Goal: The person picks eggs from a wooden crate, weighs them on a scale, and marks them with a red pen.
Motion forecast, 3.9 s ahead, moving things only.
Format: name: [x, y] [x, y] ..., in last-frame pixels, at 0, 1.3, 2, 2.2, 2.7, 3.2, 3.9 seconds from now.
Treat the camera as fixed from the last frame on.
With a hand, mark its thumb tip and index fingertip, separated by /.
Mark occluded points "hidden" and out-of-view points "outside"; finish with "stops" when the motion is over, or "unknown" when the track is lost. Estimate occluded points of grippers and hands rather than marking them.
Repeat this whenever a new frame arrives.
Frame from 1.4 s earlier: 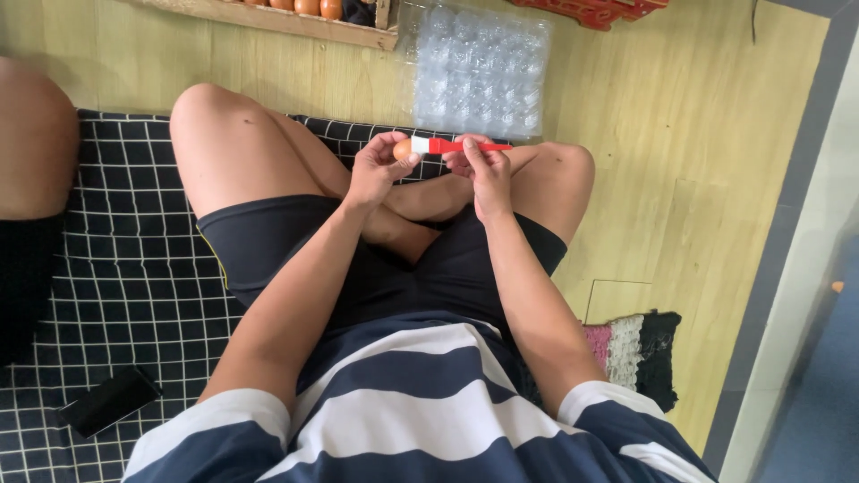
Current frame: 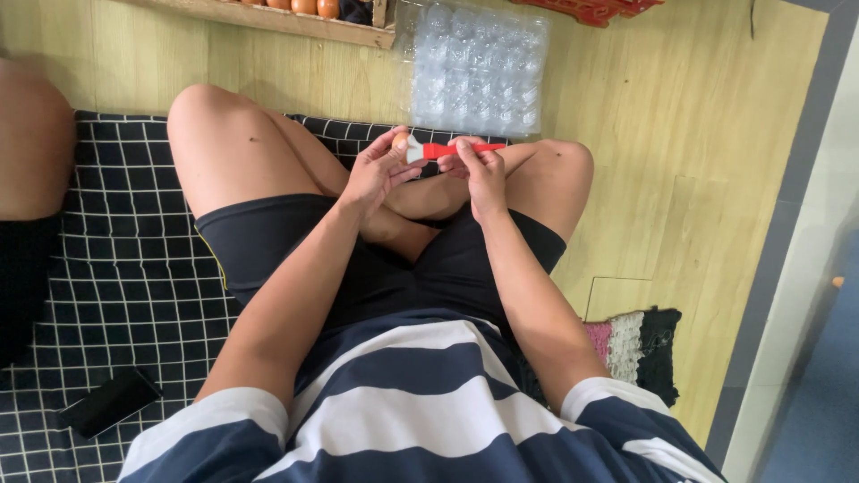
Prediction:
brown egg: [401, 142] [409, 148] [404, 141] [404, 142] [405, 137] [404, 137] [418, 103]
red brush with white bristles: [452, 150] [462, 148] [457, 152] [457, 150] [462, 143] [459, 147] [568, 114]
left hand: [404, 142]/[406, 128] [404, 140]/[414, 136] [392, 134]/[401, 124] [392, 133]/[404, 131] [398, 135]/[406, 132] [398, 135]/[404, 139] [421, 108]/[409, 89]
right hand: [461, 141]/[450, 143] [469, 140]/[458, 141] [465, 143]/[454, 142] [465, 143]/[453, 141] [467, 140]/[455, 137] [466, 139]/[454, 138] [559, 106]/[551, 104]

